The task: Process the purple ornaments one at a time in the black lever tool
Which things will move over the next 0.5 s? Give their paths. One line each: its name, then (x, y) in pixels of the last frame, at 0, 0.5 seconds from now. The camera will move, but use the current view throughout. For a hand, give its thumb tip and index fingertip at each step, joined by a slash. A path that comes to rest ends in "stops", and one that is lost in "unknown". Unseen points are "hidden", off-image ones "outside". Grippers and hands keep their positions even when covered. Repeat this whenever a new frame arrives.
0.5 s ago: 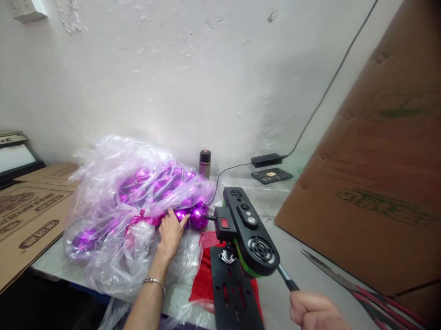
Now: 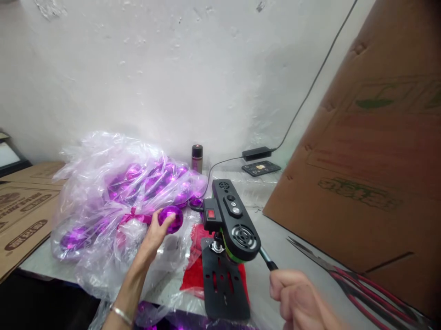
shiny purple ball ornament: (170, 219) (203, 266)
left hand: (173, 214)/(169, 211) (202, 266)/(190, 252)

